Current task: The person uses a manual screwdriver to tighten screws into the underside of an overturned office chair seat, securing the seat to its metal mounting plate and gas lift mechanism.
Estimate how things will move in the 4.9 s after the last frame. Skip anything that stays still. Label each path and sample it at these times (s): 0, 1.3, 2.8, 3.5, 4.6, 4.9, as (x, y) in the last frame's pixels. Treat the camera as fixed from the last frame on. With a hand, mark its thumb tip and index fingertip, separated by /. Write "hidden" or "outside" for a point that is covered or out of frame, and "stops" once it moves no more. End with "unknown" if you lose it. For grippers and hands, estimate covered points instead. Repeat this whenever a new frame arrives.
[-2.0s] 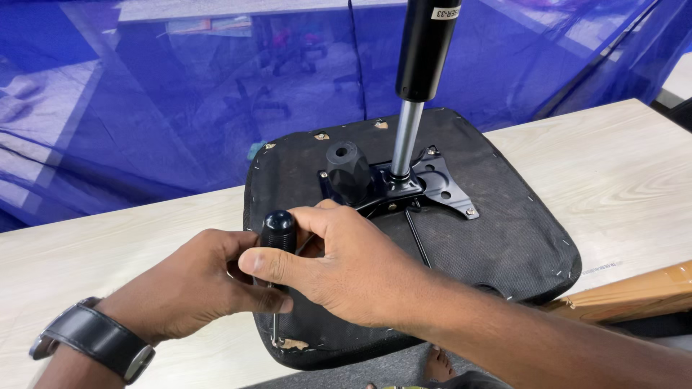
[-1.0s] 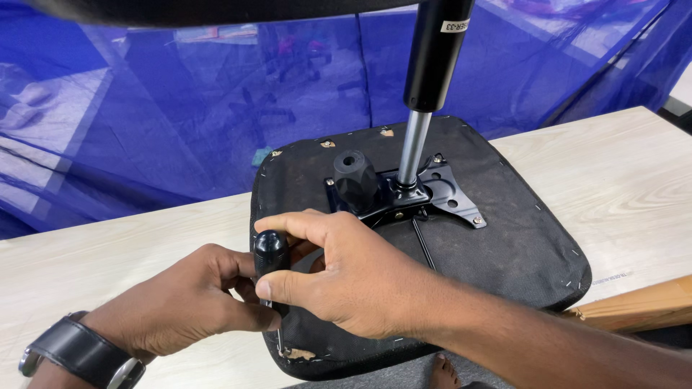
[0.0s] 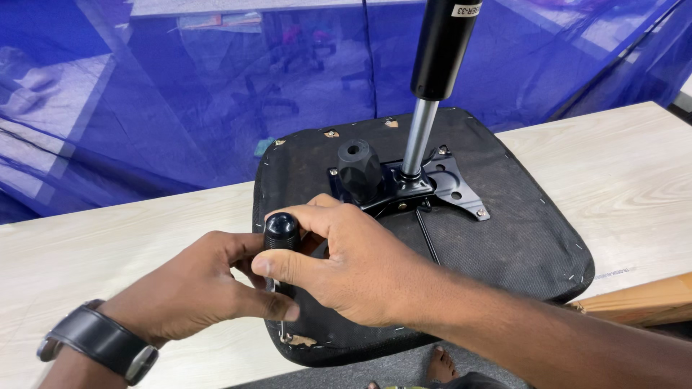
black-handled screwdriver: (281, 263) (281, 262) (277, 266) (262, 261) (259, 262) (266, 268)
left hand: (285, 313)/(283, 288) (283, 302)/(286, 288) (293, 337)/(293, 329) (297, 344)/(301, 340) (289, 347)/(279, 349) (290, 338)/(283, 334)
right hand: (261, 266)/(267, 268) (260, 267)/(258, 225) (244, 283)/(267, 238) (230, 277)/(249, 260) (238, 272)/(232, 230) (223, 277)/(250, 260)

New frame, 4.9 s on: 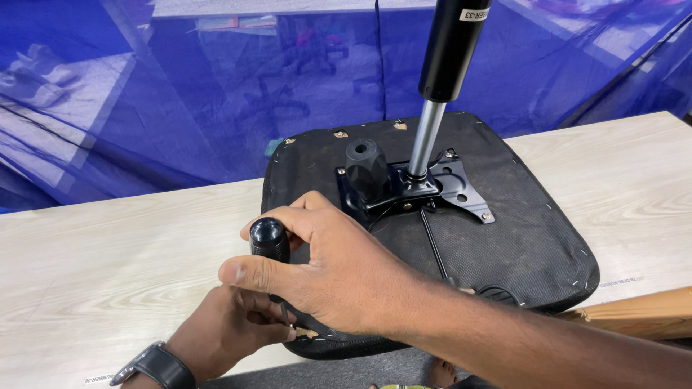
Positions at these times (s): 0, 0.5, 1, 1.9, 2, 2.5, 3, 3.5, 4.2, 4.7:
left hand: (295, 332)/(289, 328) (291, 334)/(288, 332) (294, 336)/(290, 329) (294, 341)/(299, 330) (293, 341)/(299, 328) (305, 336)/(295, 333) (299, 345)/(298, 337) (287, 333)/(294, 321) (303, 332)/(297, 323) (298, 335)/(292, 331)
right hand: (234, 268)/(260, 253) (236, 259)/(258, 246) (238, 273)/(251, 255) (246, 249)/(249, 187) (264, 251)/(265, 194) (230, 267)/(252, 238) (259, 258)/(254, 222) (250, 252)/(252, 218) (239, 255)/(257, 231) (247, 270)/(263, 257)

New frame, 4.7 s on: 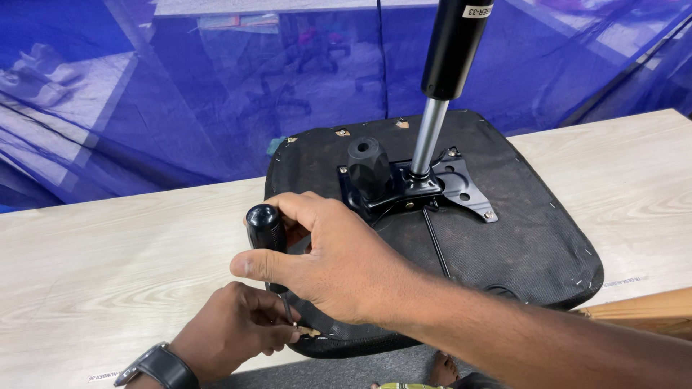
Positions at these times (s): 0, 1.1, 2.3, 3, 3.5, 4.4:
black-handled screwdriver: (271, 252) (283, 240) (301, 245) (300, 242) (307, 217) (365, 191)
silver screw: (295, 327) (298, 323) (304, 324) (301, 322) (304, 305) (348, 273)
left hand: (299, 333)/(293, 329) (299, 332)/(298, 324) (284, 327)/(292, 300) (285, 327)/(288, 300) (286, 327)/(289, 300) (324, 285)/(332, 260)
right hand: (247, 269)/(263, 255) (265, 248)/(269, 222) (269, 245)/(279, 223) (272, 238)/(281, 219) (279, 211)/(289, 192) (347, 180)/(356, 167)

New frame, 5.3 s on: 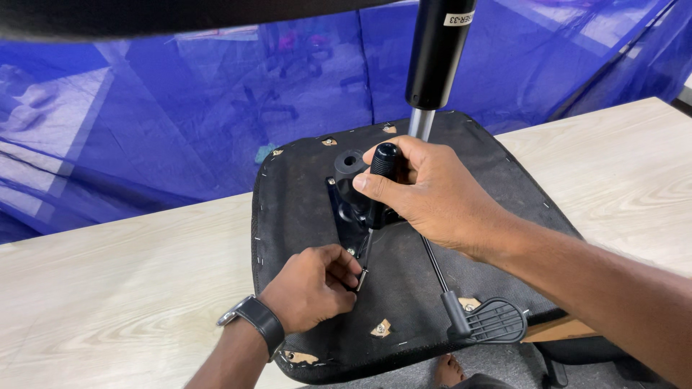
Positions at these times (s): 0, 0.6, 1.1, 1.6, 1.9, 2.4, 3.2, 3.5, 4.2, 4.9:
black-handled screwdriver: (378, 198) (386, 190) (385, 184) (392, 186) (393, 200) (395, 209) (393, 226) (386, 241) (380, 246) (373, 255)
silver screw: (362, 279) (366, 273) (370, 262) (371, 254) (368, 259) (368, 259) (368, 259) (368, 259) (368, 259) hidden
left hand: (352, 301)/(356, 281) (363, 282)/(369, 265) (364, 277)/(369, 262) (363, 270)/(367, 258) (365, 303)/(371, 289) (370, 332)/(373, 319) (369, 334)/(363, 318) (368, 341)/(364, 317) (374, 328)/(370, 324) (376, 334)/(368, 325)
right hand: (360, 183)/(366, 169) (369, 173)/(376, 157) (368, 169)/(374, 153) (371, 173)/(378, 152) (372, 191)/(378, 179) (376, 210)/(387, 209) (380, 223)/(380, 216) (374, 239)/(378, 235) (366, 250)/(379, 248) (369, 265)/(364, 242)

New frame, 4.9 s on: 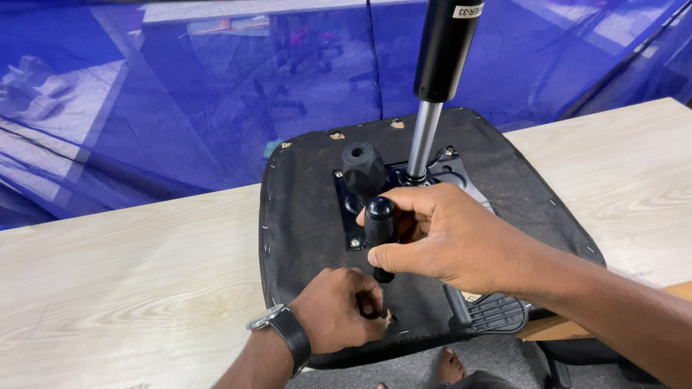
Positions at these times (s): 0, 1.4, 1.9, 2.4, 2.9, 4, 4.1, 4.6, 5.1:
left hand: (382, 327)/(374, 318) (368, 302)/(378, 294) (382, 306)/(388, 296) (390, 305)/(389, 305) (383, 288)/(374, 283) (394, 277)/(385, 267) (397, 278)/(381, 264) (392, 273)/(375, 269) (389, 269)/(374, 269)
right hand: (377, 258)/(372, 235) (367, 249)/(366, 231) (380, 255)/(364, 231) (365, 246)/(369, 236) (382, 241)/(364, 217) (377, 237)/(370, 233) (375, 234)/(374, 235) (384, 231)/(368, 211) (394, 226)/(368, 196)

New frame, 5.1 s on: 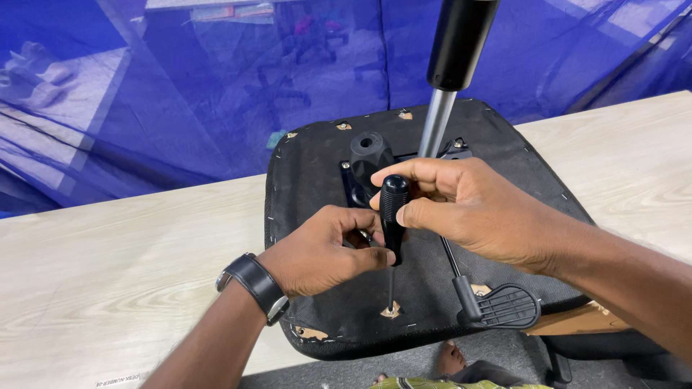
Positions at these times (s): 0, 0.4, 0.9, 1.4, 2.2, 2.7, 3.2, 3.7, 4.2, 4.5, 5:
silver screw: (390, 310) (391, 309) (394, 308) (393, 305) (390, 291) (391, 285) (400, 290) (407, 297) stops
left hand: (396, 261)/(381, 261) (407, 268)/(381, 254) (396, 265)/(392, 262) (404, 262)/(386, 254) (394, 254)/(394, 244) (399, 254)/(396, 245) (399, 260)/(400, 254) (404, 264)/(403, 258) (401, 262)/(392, 256) (397, 260)/(390, 254) (398, 263)/(388, 262)
right hand: (402, 217)/(375, 187) (388, 220)/(371, 200) (394, 223)/(368, 197) (386, 221)/(369, 211) (390, 221)/(371, 209) (385, 222)/(373, 211) (394, 231)/(379, 220) (398, 236)/(384, 231) (403, 216)/(378, 207) (397, 230)/(395, 232) (393, 229)/(382, 227)

